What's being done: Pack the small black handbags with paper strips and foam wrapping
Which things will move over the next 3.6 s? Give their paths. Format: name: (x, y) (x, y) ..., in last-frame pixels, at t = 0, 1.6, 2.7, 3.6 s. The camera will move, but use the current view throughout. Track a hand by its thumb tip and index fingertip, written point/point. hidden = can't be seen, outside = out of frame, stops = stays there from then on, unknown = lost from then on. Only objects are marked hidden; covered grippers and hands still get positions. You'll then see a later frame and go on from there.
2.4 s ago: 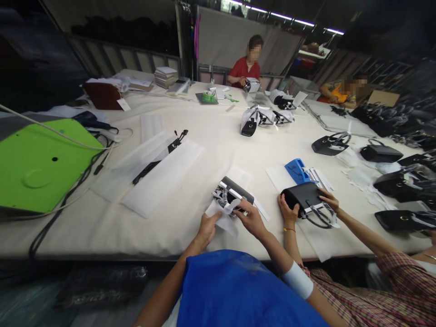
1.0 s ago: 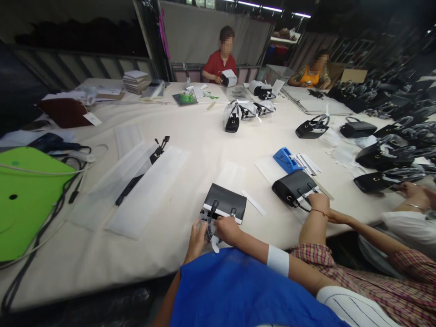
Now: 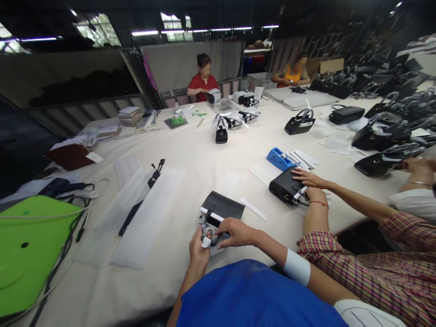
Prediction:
small black handbag: (221, 212) (199, 230) (237, 225) (238, 234)
white foam wrapping sheet: (208, 239) hidden (231, 259) (217, 227)
left hand: (189, 225)/(189, 227) (154, 179)/(154, 171) (223, 227)/(226, 210) (209, 252)/(217, 233)
right hand: (203, 246)/(199, 237) (206, 175)/(206, 162) (221, 232)/(220, 228) (220, 215)/(209, 211)

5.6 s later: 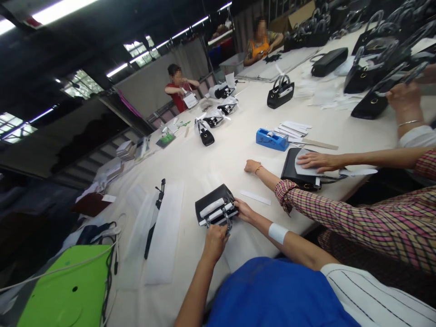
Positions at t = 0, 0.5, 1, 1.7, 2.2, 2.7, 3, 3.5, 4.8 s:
white foam wrapping sheet: hidden hidden hidden (233, 248) (228, 239) (231, 228) (227, 223) (230, 220) (224, 233)
left hand: (211, 236)/(214, 229) (215, 234)/(217, 227) (215, 234)/(218, 227) (215, 231)/(216, 230) (213, 226)/(215, 227) (217, 238)/(217, 219) (212, 234)/(218, 222) (215, 230)/(218, 222) (213, 243)/(206, 235)
right hand: (216, 205)/(214, 201) (216, 202)/(213, 198) (226, 207)/(223, 203) (220, 236)/(218, 228) (211, 227)/(210, 224) (208, 211)/(206, 216) (212, 220)/(212, 220) (217, 219)/(216, 220) (214, 233)/(213, 230)

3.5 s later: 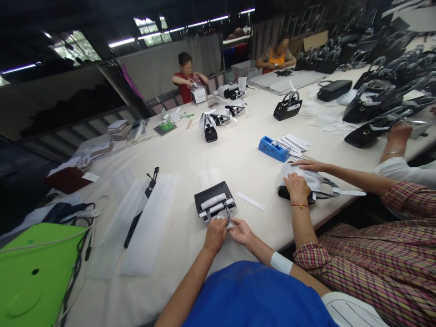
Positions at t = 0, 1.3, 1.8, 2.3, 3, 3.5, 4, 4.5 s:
small black handbag: (215, 202) (212, 203) (212, 211) (216, 204) stops
white foam wrapping sheet: (225, 222) (216, 233) (215, 243) (216, 230) (216, 227) (218, 228) (216, 230) (220, 231)
left hand: (209, 229)/(212, 222) (205, 241)/(198, 233) unknown
right hand: (212, 219)/(211, 220) (207, 232)/(205, 229) (208, 245)/(208, 239) (205, 247)/(206, 240) (211, 242)/(207, 246) (210, 234)/(207, 229) (206, 231)/(206, 231) (201, 230)/(203, 228)

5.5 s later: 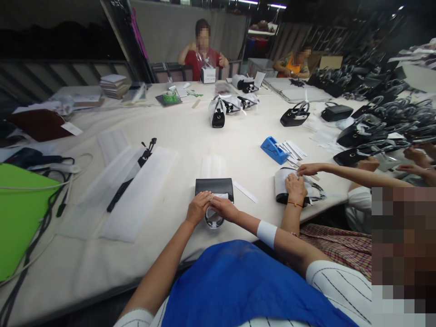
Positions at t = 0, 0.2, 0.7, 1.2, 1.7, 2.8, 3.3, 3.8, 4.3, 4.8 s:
white foam wrapping sheet: (214, 215) (213, 217) (214, 215) (220, 214) (222, 214) (223, 218) (218, 211) (218, 209) (218, 203) (217, 202)
left hand: (193, 202)/(198, 195) (192, 204)/(199, 197) (192, 207)/(198, 199) (197, 209)/(202, 201) (203, 215)/(203, 200) (199, 215)/(209, 210) (196, 205)/(201, 202) (194, 199)/(196, 197) (194, 191)/(194, 193) (194, 187)/(190, 192)
right hand: (195, 209)/(194, 208) (199, 217)/(200, 216) (199, 218)/(202, 221) (207, 210)/(202, 209) (203, 202)/(203, 200) (210, 225)/(204, 201) (208, 217)/(206, 206) (213, 199)/(207, 196) (213, 190)/(212, 195) (212, 188)/(211, 187)

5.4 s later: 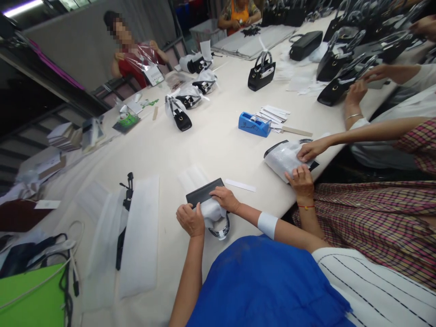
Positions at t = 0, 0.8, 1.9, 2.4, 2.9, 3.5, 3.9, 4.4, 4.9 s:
small black handbag: (206, 197) (208, 202) (206, 204) (207, 201) (205, 203) (198, 196) (196, 197) (194, 206) (195, 205)
white foam wrapping sheet: (212, 211) (209, 216) (212, 223) (212, 218) (219, 228) (215, 224) (218, 221) (220, 220) (220, 216)
left hand: (183, 205)/(178, 206) (207, 220)/(203, 206) (193, 208)/(186, 202) (195, 215)/(189, 204) (207, 236)/(206, 246) (211, 241)/(209, 250) (210, 236)/(210, 241) (178, 201)/(173, 194) (175, 203)/(177, 195)
right hand: (196, 196)/(193, 196) (205, 173)/(202, 173) (194, 183)/(198, 186) (208, 184)/(206, 180) (198, 191)/(196, 182) (189, 181)/(186, 177) (185, 184)/(181, 179) (176, 194)/(168, 187) (205, 209)/(215, 209)

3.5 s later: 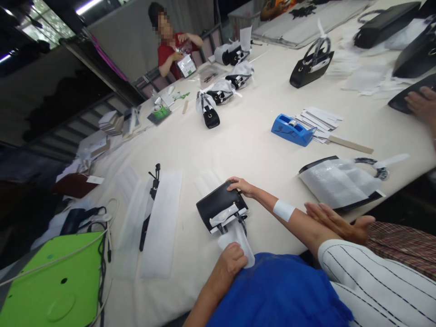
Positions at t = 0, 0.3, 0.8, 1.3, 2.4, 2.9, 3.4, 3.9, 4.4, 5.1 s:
small black handbag: (221, 207) (219, 208) (216, 217) (216, 215) (217, 212) (219, 213) (226, 211) (230, 211) stops
white foam wrapping sheet: (236, 242) (240, 240) (243, 241) (244, 235) (246, 236) (249, 236) (257, 236) (260, 239) (262, 240) (262, 242)
left hand: (232, 265)/(228, 272) (233, 260)/(232, 266) (200, 209)/(195, 198) (197, 210)/(199, 199) (214, 218)/(212, 200) (211, 217)/(213, 200) (217, 214)/(221, 199) (223, 215)/(227, 201) stops
right hand: (214, 190)/(211, 183) (209, 191)/(205, 185) (199, 201)/(191, 191) (228, 224)/(238, 225) (235, 238)/(234, 237) (240, 244)/(241, 246) (251, 251)/(250, 248) (259, 252)/(256, 249) (259, 254)/(255, 250) (253, 254)/(251, 247)

